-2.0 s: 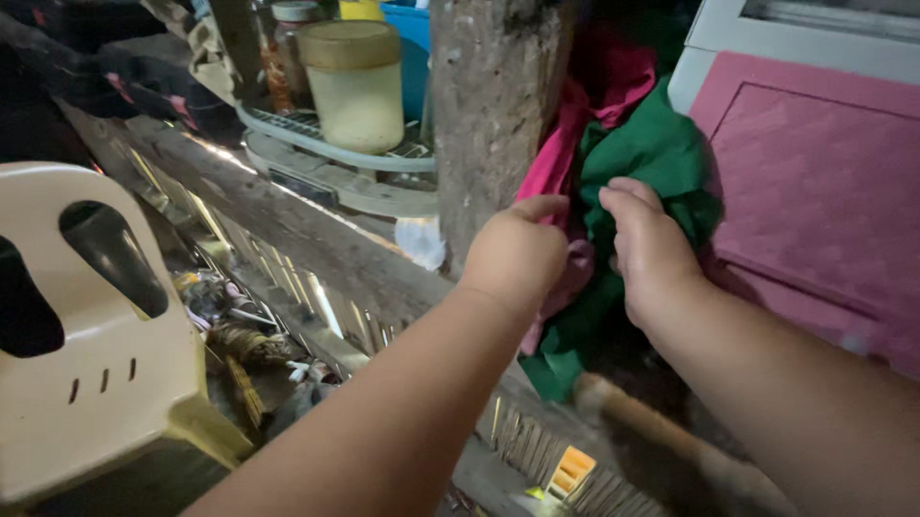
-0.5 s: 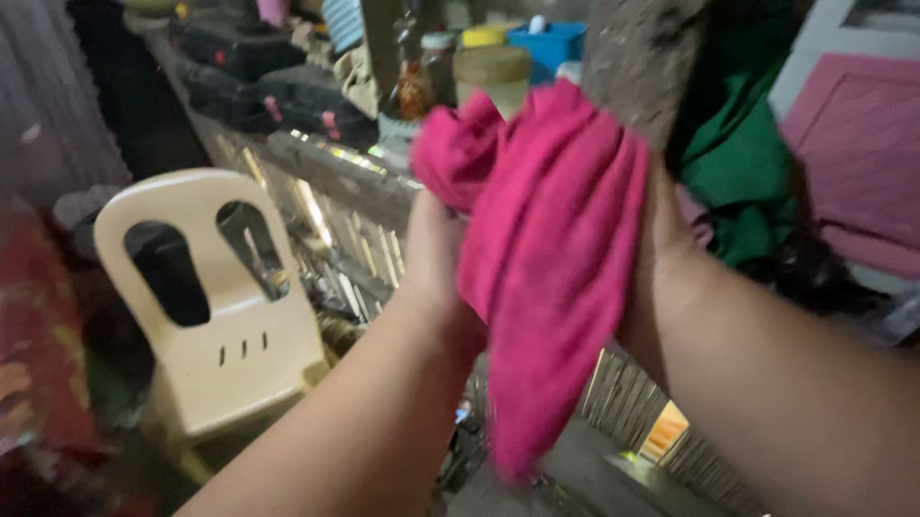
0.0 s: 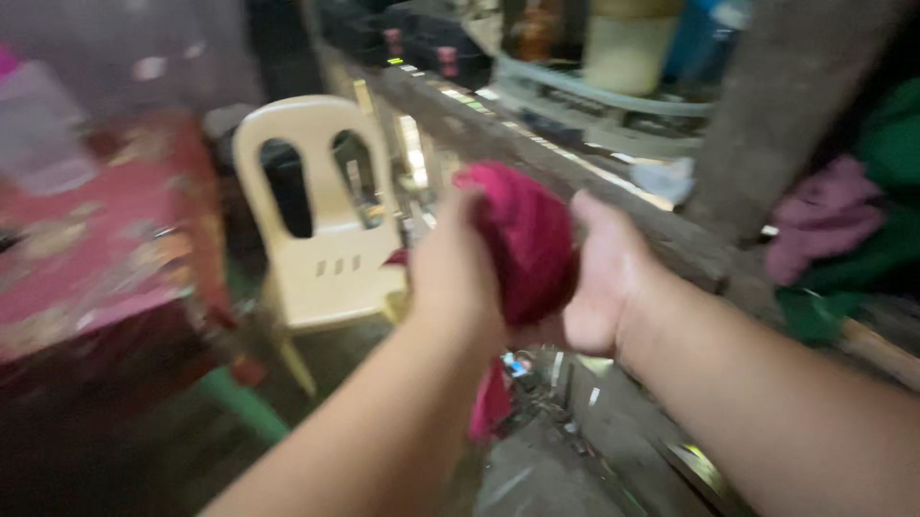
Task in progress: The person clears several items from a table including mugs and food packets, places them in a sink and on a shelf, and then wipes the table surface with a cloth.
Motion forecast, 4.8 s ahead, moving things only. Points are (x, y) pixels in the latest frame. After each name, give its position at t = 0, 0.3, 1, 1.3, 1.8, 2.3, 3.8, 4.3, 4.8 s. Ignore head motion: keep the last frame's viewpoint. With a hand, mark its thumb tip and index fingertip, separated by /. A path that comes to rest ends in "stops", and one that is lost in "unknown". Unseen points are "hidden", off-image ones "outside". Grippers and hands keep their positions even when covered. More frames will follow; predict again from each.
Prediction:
pink cloth: (520, 251) (429, 288) (42, 358) (98, 286) (220, 235) (93, 256) stops
small black wrapper scrap: hidden hidden (240, 193) (240, 193) (240, 193) (240, 193) (240, 193) (221, 173) (203, 153)
left hand: (464, 190)/(486, 192) (354, 268)/(397, 265) outside outside outside/(2, 227) outside (85, 201)/(90, 198) (85, 181)/(88, 173) (84, 181)/(89, 174)
right hand: (571, 206)/(491, 245) (446, 231)/(394, 238) outside (88, 246)/(63, 238) (157, 243)/(194, 207) (55, 189)/(69, 173) (249, 182)/(263, 176) (226, 201)/(236, 177) (218, 205)/(216, 206)

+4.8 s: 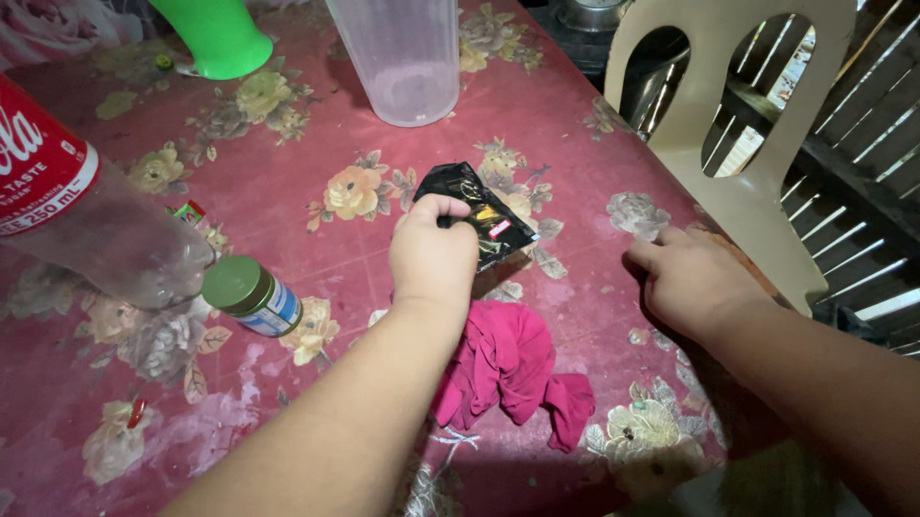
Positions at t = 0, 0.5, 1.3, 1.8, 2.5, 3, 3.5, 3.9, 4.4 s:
black food packet: (477, 215) (607, 212) outside hidden hidden hidden hidden hidden hidden
small black wrapper scrap: (719, 214) (682, 168) hidden hidden hidden hidden hidden hidden hidden
left hand: (458, 229)/(459, 211) (586, 206)/(594, 199) unknown
right hand: (656, 274)/(631, 264) (696, 188)/(697, 176) unknown

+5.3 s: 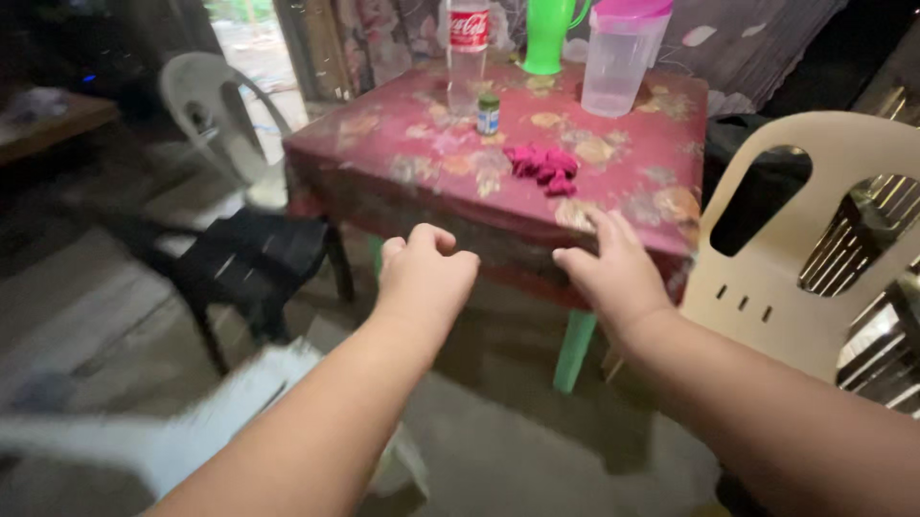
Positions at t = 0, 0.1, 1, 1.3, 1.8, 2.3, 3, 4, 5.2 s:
small jar with green lid: (487, 113) (487, 113) (486, 93) (509, 82) (524, 63) (539, 44) stops
Coca-Cola bottle: (467, 43) (467, 43) (467, 43) (470, 20) (450, 12) (465, 28) outside outside outside
clear plastic pitcher: (618, 69) (618, 69) (618, 69) (618, 69) (618, 69) (618, 69) (618, 69) (588, 52) (565, 47)
pink pitcher lid: (632, 9) (632, 9) (632, 9) (632, 9) (632, 9) (632, 9) (632, 9) (632, 9) outside
left hand: (466, 264)/(442, 238) (452, 208)/(438, 199) (465, 131)/(460, 129) (467, 114)/(461, 110) (451, 96)/(435, 100) (489, 111)/(468, 103) (507, 97)/(496, 94) (562, 46)/(556, 40) (568, 33)/(562, 20)
right hand: (564, 254)/(586, 213) (541, 217)/(563, 182) (487, 127)/(479, 99) (511, 114)/(510, 101) (540, 97)/(553, 72) (497, 101)/(523, 98) (508, 67)/(519, 73) (647, 64)/(656, 70) outside/(603, 2)

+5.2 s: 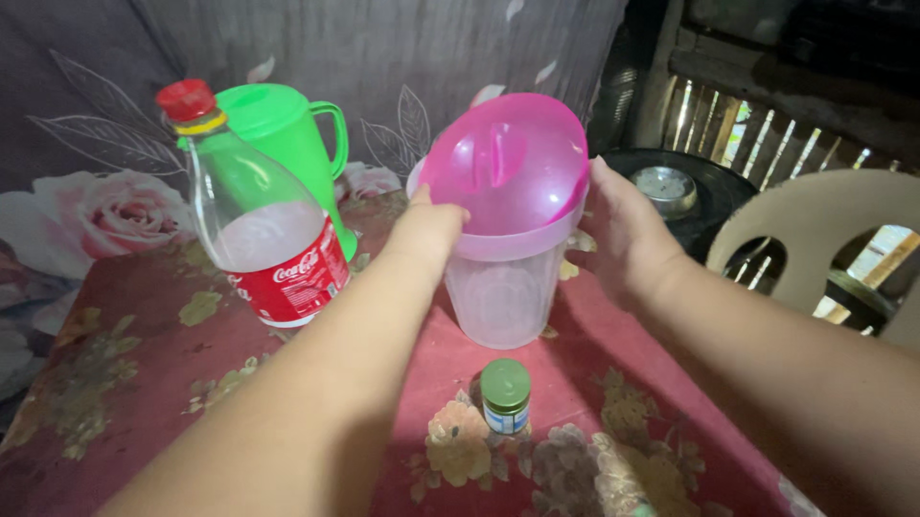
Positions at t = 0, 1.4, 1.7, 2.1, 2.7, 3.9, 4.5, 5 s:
clear plastic pitcher: (503, 280) (496, 298) (496, 298) (489, 301) (489, 294) (465, 285) stops
pink pitcher lid: (506, 162) (517, 166) (501, 167) (499, 181) (472, 170) (492, 173) (500, 169) (487, 178)
left hand: (467, 219)/(429, 184) (477, 203)/(479, 187) (472, 185)/(474, 180) (466, 189)/(496, 142) (479, 173)/(413, 124) (442, 182)/(429, 147) (450, 149)/(427, 144) (451, 138)/(406, 136)
right hand: (594, 161)/(548, 170) (614, 177)/(559, 208) (603, 172)/(561, 194) (570, 171)/(583, 145) (545, 193)/(551, 196) (541, 206)/(516, 224) (540, 203)/(510, 222) (532, 202)/(504, 220)

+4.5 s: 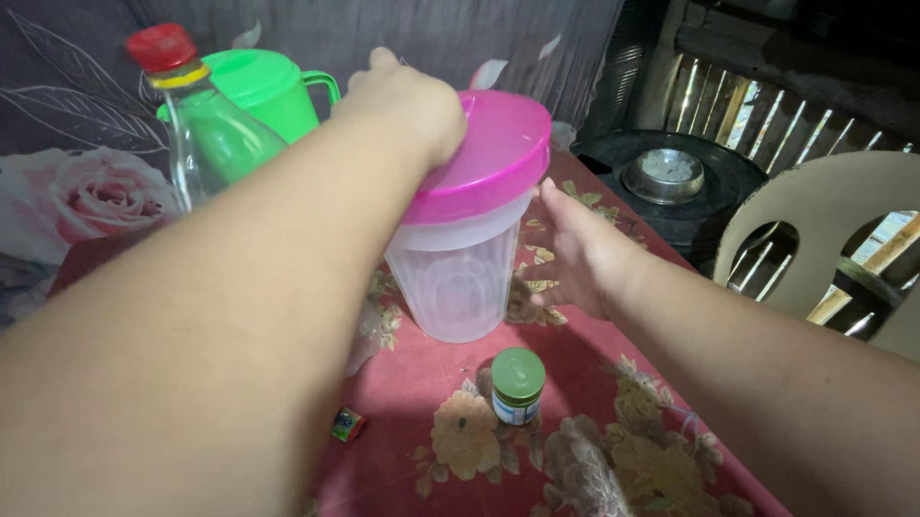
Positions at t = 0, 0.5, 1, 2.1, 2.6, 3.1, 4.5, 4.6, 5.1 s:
pink cloth: hidden hidden hidden outside outside (505, 473) outside stops
pink pitcher lid: (469, 151) (459, 158) (454, 160) hidden hidden hidden (489, 190) (489, 190) hidden
small green and red wrapper: (346, 424) (346, 424) (346, 424) (346, 424) (346, 424) (346, 424) (448, 458) (543, 506) hidden
left hand: (446, 117)/(423, 110) (447, 104)/(399, 101) (425, 131)/(403, 113) outside outside outside/(323, 493) (459, 426)/(450, 420) (544, 459)/(534, 452) unknown
right hand: (545, 181)/(513, 200) (536, 180)/(507, 198) (533, 175)/(503, 195) outside outside/(661, 494) (524, 482)/(573, 431) (550, 510)/(582, 438) outside/(651, 447) unknown

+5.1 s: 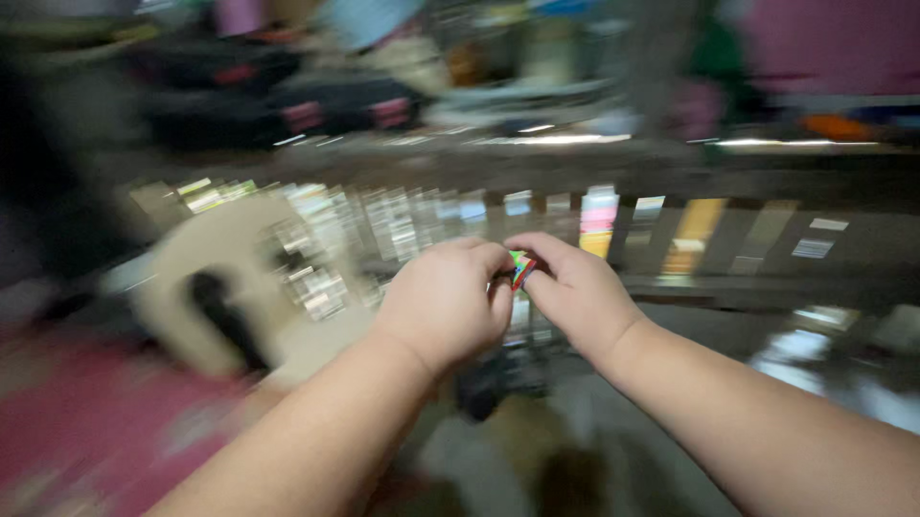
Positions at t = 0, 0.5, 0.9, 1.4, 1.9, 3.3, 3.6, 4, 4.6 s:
small green and red wrapper: (520, 267) outside outside outside outside hidden hidden hidden hidden
left hand: (501, 286)/(507, 267) outside outside outside outside outside outside outside outside
right hand: (529, 279)/(514, 248) outside outside outside outside outside outside/(863, 229) (568, 354)/(505, 327) outside

